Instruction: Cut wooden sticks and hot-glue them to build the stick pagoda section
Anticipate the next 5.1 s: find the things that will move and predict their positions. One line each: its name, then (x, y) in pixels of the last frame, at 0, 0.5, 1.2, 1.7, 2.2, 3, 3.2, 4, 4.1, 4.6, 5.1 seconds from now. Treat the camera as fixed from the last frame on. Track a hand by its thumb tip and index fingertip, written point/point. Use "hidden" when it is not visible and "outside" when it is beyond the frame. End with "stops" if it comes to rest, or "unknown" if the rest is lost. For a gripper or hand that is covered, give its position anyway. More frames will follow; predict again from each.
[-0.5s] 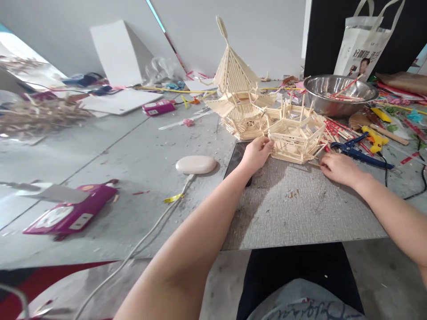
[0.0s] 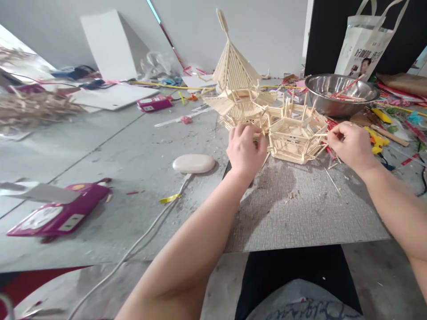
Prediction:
short wooden stick: (322, 134) (305, 135) (304, 138) (306, 135) (310, 133) (310, 131) stops
left hand: (259, 136)/(262, 135) (292, 160)/(300, 144) (292, 161)/(299, 149) (294, 153)/(303, 138) (295, 142)/(308, 127) (296, 143)/(309, 127) (296, 143)/(308, 126) (295, 143)/(307, 127) (296, 143)/(307, 127) stops
right hand: (331, 134)/(331, 140) (312, 138)/(310, 141) (312, 137)/(312, 142) (312, 134)/(312, 139) (313, 136)/(309, 137) (312, 135)/(308, 133) (311, 135)/(308, 135) (314, 133)/(310, 141) (314, 133)/(310, 140) stops

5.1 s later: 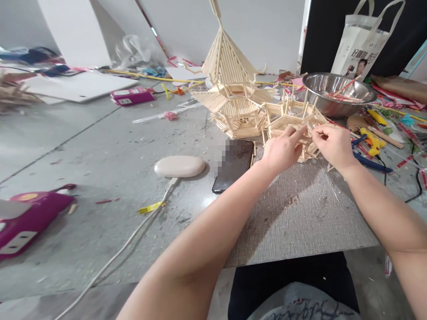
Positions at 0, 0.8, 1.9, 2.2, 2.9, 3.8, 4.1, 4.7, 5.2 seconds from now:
blue cutting pliers: (364, 157) hidden (347, 152) (351, 158) (367, 173) stops
short wooden stick: (309, 131) (322, 158) (304, 159) (301, 159) (303, 160) (305, 163) stops
left hand: (298, 145)/(305, 127) (302, 141)/(304, 125) (301, 164)/(301, 167) (299, 162)/(298, 166) (301, 163)/(301, 164) (309, 163)/(311, 166) (310, 166)/(311, 170) stops
right hand: (315, 133)/(310, 139) (329, 155)/(332, 161) (351, 155)/(346, 151) (355, 161)/(346, 156) (334, 153)/(333, 154) (307, 167)/(310, 168) (306, 170)/(310, 164) (306, 178)/(301, 158) (303, 179)/(301, 160)

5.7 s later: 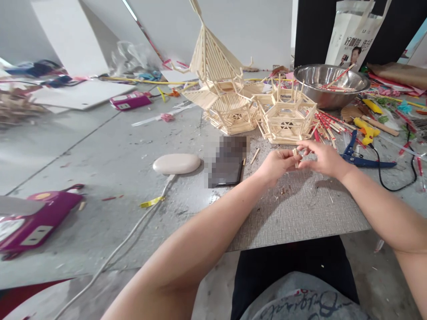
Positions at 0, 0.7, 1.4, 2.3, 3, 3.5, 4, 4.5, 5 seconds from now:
right hand: (298, 165)/(296, 146) (326, 146)/(324, 149) (322, 153)/(321, 155) (323, 149)/(331, 152) (299, 156)/(301, 157) (298, 160)/(295, 147) (294, 176)/(290, 137) stops

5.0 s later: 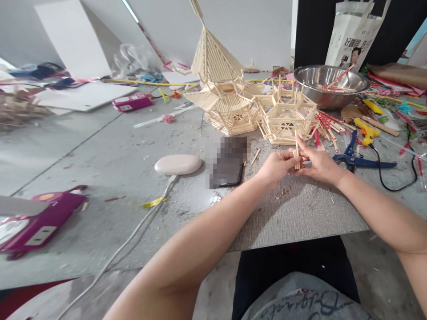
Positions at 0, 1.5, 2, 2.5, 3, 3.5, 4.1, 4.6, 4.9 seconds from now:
blue cutting pliers: (352, 159) hidden (350, 155) (372, 101) (338, 119) (335, 131) (321, 136) (306, 151) (306, 152)
short wooden stick: (295, 159) (294, 155) (294, 153) (291, 150) (295, 153) (311, 167) (285, 143) hidden hidden
short wooden stick: (296, 159) (295, 155) (296, 153) (293, 150) (296, 153) (313, 167) (286, 143) hidden hidden
medium wooden stick: (298, 149) (297, 144) (298, 143) (295, 138) (300, 141) (320, 156) (289, 132) (289, 146) (289, 147)
left hand: (303, 158)/(305, 162) (299, 157)/(298, 163) (298, 156)/(298, 163) (298, 151)/(296, 157) (301, 156)/(300, 164) (314, 172)/(314, 177) (287, 147)/(287, 155) (290, 150)/(290, 156) (288, 151)/(289, 156)

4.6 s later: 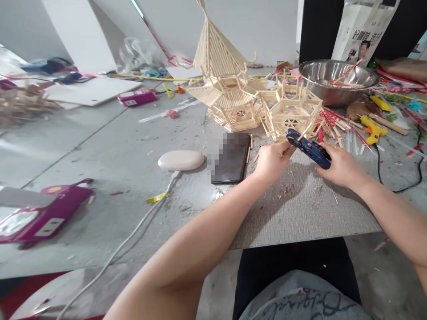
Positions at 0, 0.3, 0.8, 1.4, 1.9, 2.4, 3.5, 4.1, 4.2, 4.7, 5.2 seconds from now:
blue cutting pliers: (311, 149) (310, 150) (310, 152) (310, 153) (311, 154) (312, 154) (315, 144) (317, 164) (317, 164) (317, 170) (317, 170)
medium wooden stick: (293, 143) (293, 144) (292, 145) (293, 146) (294, 147) (293, 145) (291, 144) (291, 145) (295, 149) stops
left hand: (293, 148)/(293, 154) (292, 148)/(293, 153) (292, 149)/(292, 155) (292, 152)/(291, 159) (292, 152)/(292, 159) (289, 150)/(286, 160) (293, 143)/(292, 147) (295, 146)/(294, 151) (298, 149)/(297, 154) (300, 152)/(300, 155) (302, 151)/(298, 156)
right hand: (318, 166)/(316, 145) (318, 167)/(315, 149) (320, 167)/(319, 157) (319, 168)/(321, 163) (320, 169)/(322, 166) (319, 169)/(322, 167) (319, 161)/(324, 139) (320, 155)/(321, 152) (326, 149)/(324, 147) (328, 152)/(331, 155) (332, 145)/(333, 149)

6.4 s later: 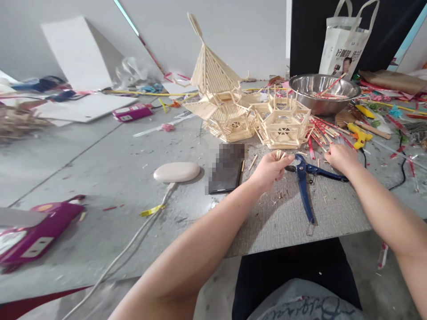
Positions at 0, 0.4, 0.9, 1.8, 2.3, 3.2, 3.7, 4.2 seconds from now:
long wooden chopstick: (327, 142) (341, 134) (328, 148) (318, 147) (338, 144) (340, 137) (353, 134) (346, 145)
red and clear chopstick wrapper: hidden (327, 132) (318, 155) (306, 161) (317, 158) (331, 143) hidden hidden
left hand: (295, 156)/(281, 163) (292, 152)/(292, 162) (300, 163)/(302, 166) (303, 169)/(291, 182) (303, 171)/(287, 180) (296, 162)/(288, 170) (296, 161)/(295, 170) (287, 154)/(291, 156)
right hand: (327, 153)/(329, 155) (349, 134)/(350, 138) (355, 125)/(356, 136) (308, 155)/(308, 163) (373, 118)/(364, 130) (337, 141)/(340, 145) (349, 137)/(343, 131) (358, 144)/(345, 144)

